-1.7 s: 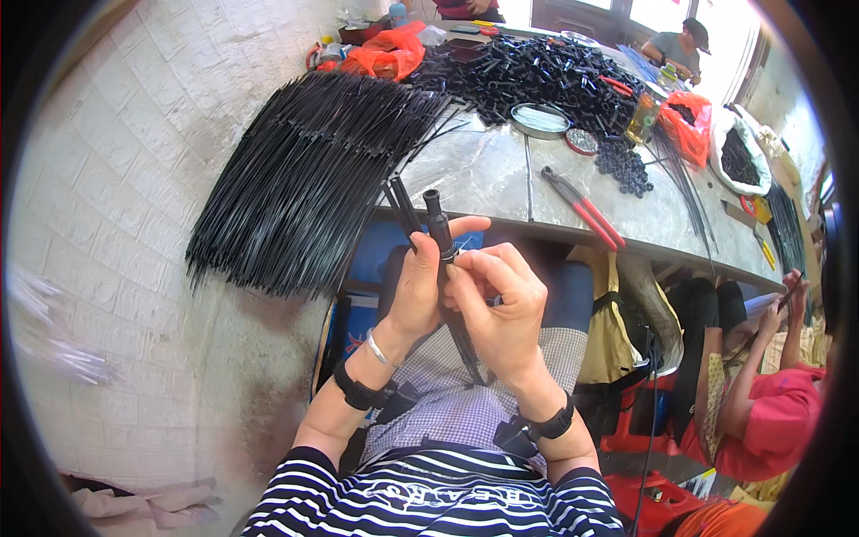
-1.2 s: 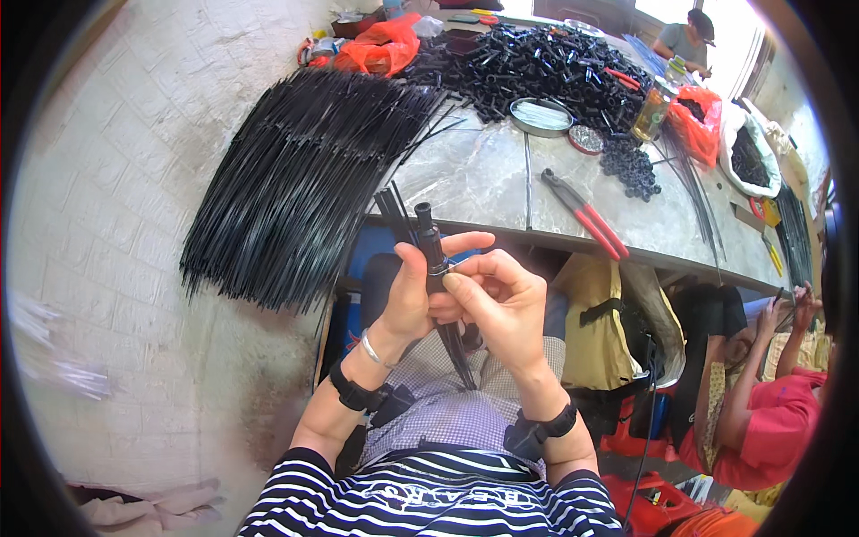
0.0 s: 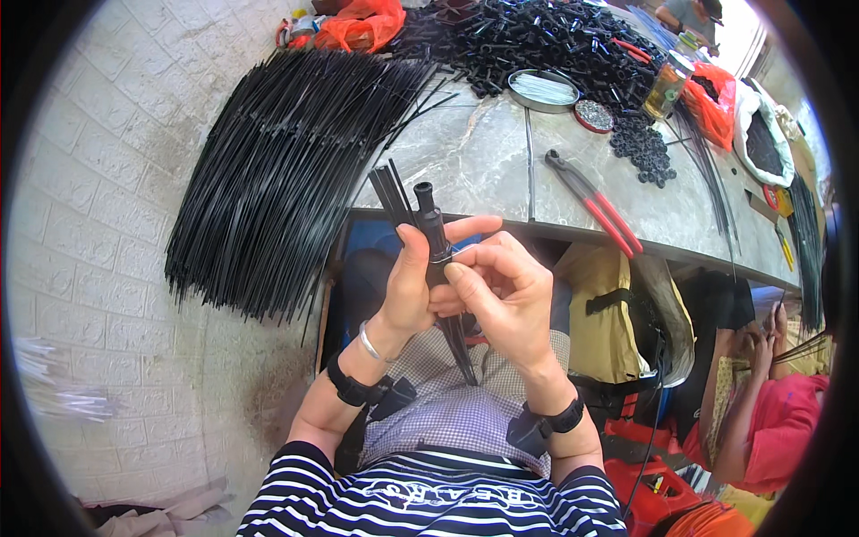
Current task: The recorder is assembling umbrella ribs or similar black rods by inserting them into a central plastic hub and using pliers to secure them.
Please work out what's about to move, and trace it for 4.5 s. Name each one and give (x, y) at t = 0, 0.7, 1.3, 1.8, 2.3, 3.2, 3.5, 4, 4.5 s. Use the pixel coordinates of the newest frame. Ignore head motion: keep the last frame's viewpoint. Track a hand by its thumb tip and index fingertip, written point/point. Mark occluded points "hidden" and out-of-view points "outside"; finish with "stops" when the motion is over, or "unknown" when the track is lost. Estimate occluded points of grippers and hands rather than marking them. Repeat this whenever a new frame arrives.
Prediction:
black umbrella rib bundle with hub: (438, 275) (418, 276) (310, 278) (322, 267) (466, 260) (433, 269) (431, 268) (425, 252) (455, 259)
left hand: (395, 222)/(488, 220) (378, 211)/(442, 199) (199, 199)/(268, 172) (181, 151)/(251, 131) (392, 204)/(524, 180) (361, 243)/(496, 208) (382, 254)/(497, 215) (373, 227)/(458, 226) (404, 184)/(468, 228)
right hand: (455, 269)/(456, 263) (480, 265)/(484, 246) (550, 297)/(545, 293) (522, 332)/(518, 308) (527, 279)/(549, 252) (464, 255)/(466, 241) (468, 255)/(467, 256) (490, 302)/(500, 230) (447, 300)/(455, 285)

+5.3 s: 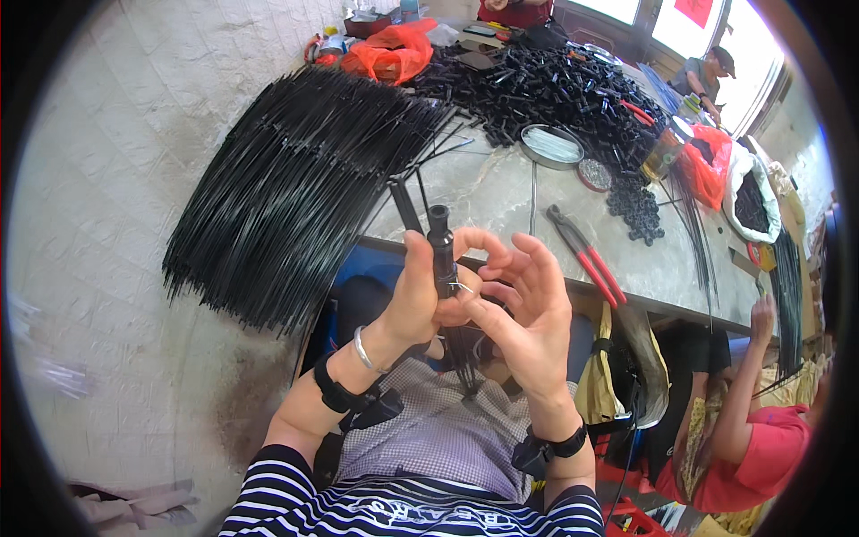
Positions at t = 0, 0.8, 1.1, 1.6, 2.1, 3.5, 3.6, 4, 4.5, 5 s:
black umbrella rib bundle with hub: (446, 289) (446, 268) (442, 272) (443, 284) (457, 292) (453, 296) (461, 298) (463, 297) (464, 300) (457, 307)
red-handled pliers: (585, 254) (578, 257) (502, 329) (494, 320) (507, 349) (511, 341) (510, 354) (525, 336) (514, 356) (514, 378)
left hand: (392, 223)/(490, 264) (417, 252)/(471, 263) (422, 260)/(468, 266) (427, 278)/(465, 280) (432, 283)/(476, 288) (434, 291)/(479, 290) (437, 294)/(483, 290) (440, 291)/(482, 292) (432, 294)/(488, 303) (421, 306)/(491, 324)
right hand: (472, 301)/(509, 240) (570, 286)/(567, 279) (514, 367)/(508, 335) (516, 360)/(514, 320) (523, 390)/(530, 348) (530, 387)/(537, 355) (517, 403)/(531, 372) (551, 371)/(555, 340) (538, 408)/(537, 376) (552, 423)/(506, 417)

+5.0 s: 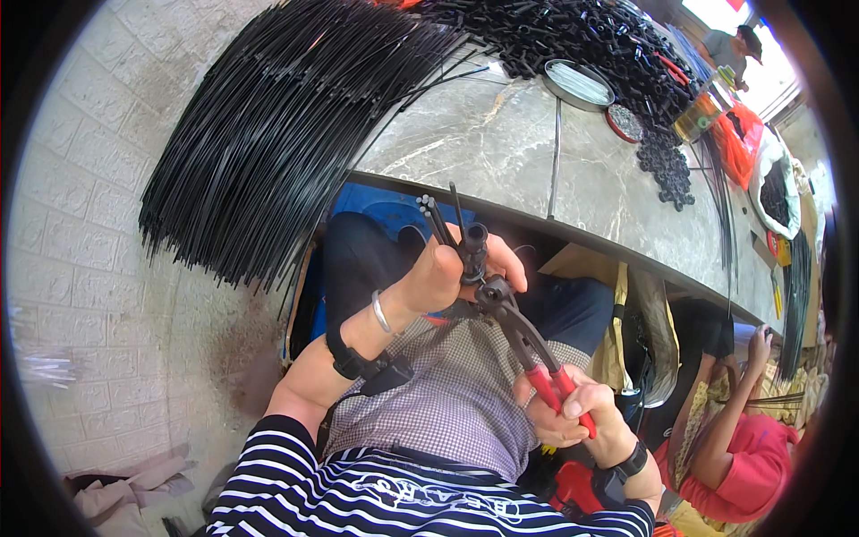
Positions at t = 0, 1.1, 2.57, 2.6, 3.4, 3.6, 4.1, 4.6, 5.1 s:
black umbrella rib bundle with hub: (471, 263) (453, 250) (474, 243) (474, 243) (468, 224) (446, 206) (447, 226) (458, 231) (448, 236)
red-handled pliers: (533, 354) (510, 341) (523, 307) (523, 307) (549, 307) (568, 215) (584, 186) stops
left hand: (426, 263)/(509, 285) (401, 243)/(496, 270) (456, 194)/(525, 234) (457, 194)/(525, 236) (449, 176)/(510, 211) (416, 182)/(461, 225) (428, 220)/(475, 253) (441, 229)/(485, 262) (439, 233)/(473, 262)
right hand: (569, 410)/(518, 397) (559, 372)/(502, 347) (543, 350)/(530, 303) (543, 351)/(530, 304) (555, 344)/(543, 340) (566, 263)/(578, 226) (633, 130)/(632, 127) (628, 135)/(631, 136) (644, 121)/(642, 125)

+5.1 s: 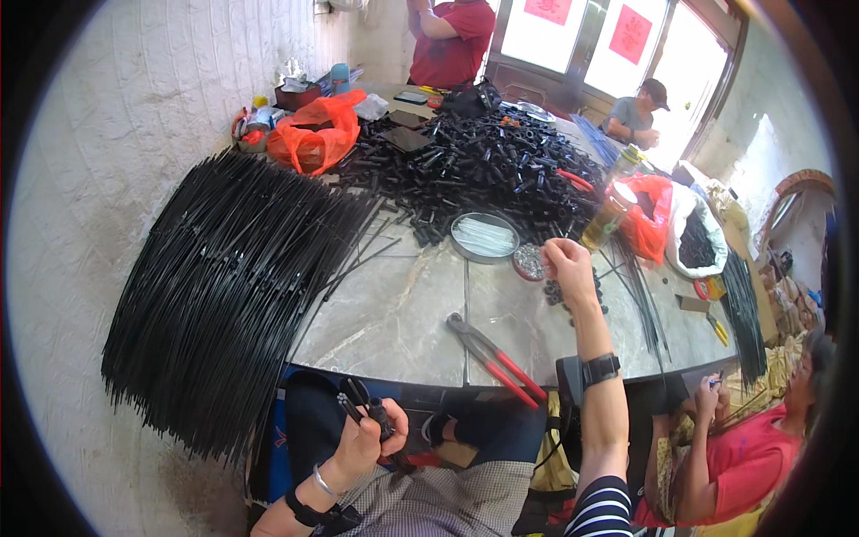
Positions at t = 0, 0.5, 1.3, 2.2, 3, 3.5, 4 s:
black umbrella rib bundle with hub: (376, 420) (354, 468) (382, 457) (399, 452) (402, 459) (387, 448) (366, 437)
red-handled pliers: (494, 357) (494, 357) (494, 357) (494, 357) (494, 357) (494, 357) (492, 336)
tiny metal sleeve: hidden (468, 380) (399, 461) (411, 450) (414, 458) (398, 448) hidden
left hand: (367, 427)/(402, 432) (338, 477)/(379, 463) (365, 471)/(407, 430) (386, 466)/(419, 408) (391, 477)/(425, 416) (365, 455)/(401, 428) (342, 427)/(377, 425)
right hand: (545, 248)/(544, 251) (485, 389)/(471, 389) (410, 467)/(421, 449) (417, 455)/(427, 439) (422, 461)/(431, 447) (402, 452)/(418, 427) (504, 353)/(510, 334)

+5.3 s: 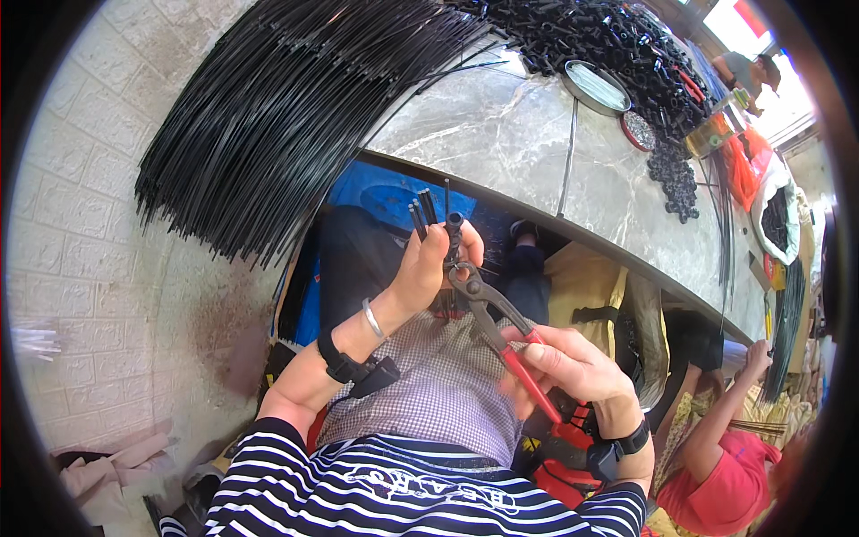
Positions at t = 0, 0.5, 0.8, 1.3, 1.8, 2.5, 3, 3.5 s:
black umbrella rib bundle with hub: (452, 255) (458, 256) (459, 253) (467, 259) (432, 234) (329, 245) (378, 312) (695, 306)
red-handled pliers: (507, 333) (525, 329) (544, 322) (519, 326) (576, 227) (619, 197) stops
left hand: (426, 229)/(475, 257) (439, 230)/(487, 256) (439, 219)/(502, 232) (454, 231)/(499, 261) (388, 171)/(484, 196) (78, 263)/(100, 271) (123, 289)/(150, 301) (500, 416)/(518, 403)
right hand: (534, 339)/(505, 352) (547, 344)/(526, 359) (563, 342)/(553, 365) (540, 357)/(542, 379) (584, 277)/(583, 258) (500, 378)/(481, 355) (546, 309)/(523, 287) (739, 270)/(725, 269)

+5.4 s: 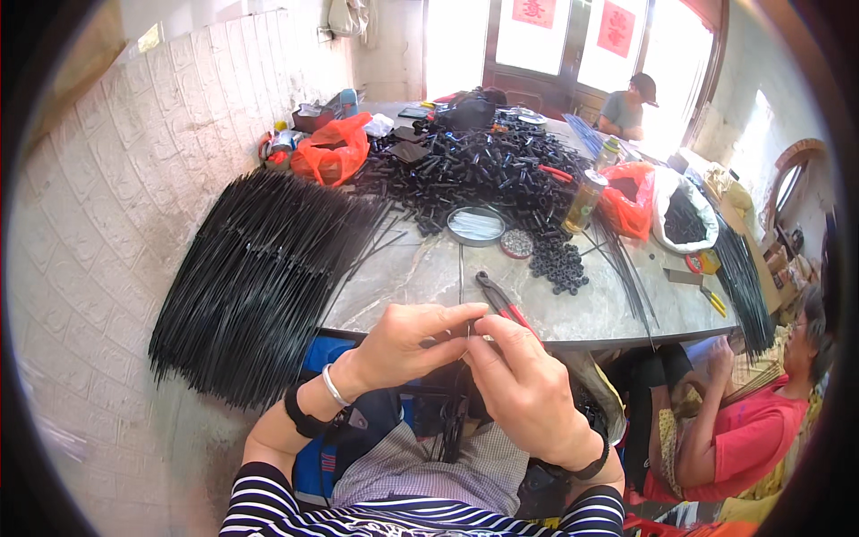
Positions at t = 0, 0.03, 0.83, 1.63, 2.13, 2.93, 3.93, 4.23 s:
black umbrella rib bundle with hub: (458, 392) (457, 392) (458, 386) (464, 386) (457, 362) (465, 363) (475, 371) (475, 377)
small black plastic ring cap: hidden hidden hidden hidden hidden (560, 296) (500, 312) (499, 311)
left hand: (462, 343)/(481, 305) (462, 344)/(481, 306) (472, 349)/(481, 309) (470, 325)/(488, 303) (442, 321)/(463, 300) (453, 327)/(471, 302) (490, 324)/(492, 289) (491, 325)/(494, 294)
right hand: (483, 370)/(482, 336) (483, 372)/(481, 337) (474, 368)/(491, 330) (473, 347)/(486, 332) (546, 289)/(544, 284) (561, 302)/(559, 293) (514, 320)/(507, 303) (516, 317)/(511, 302)

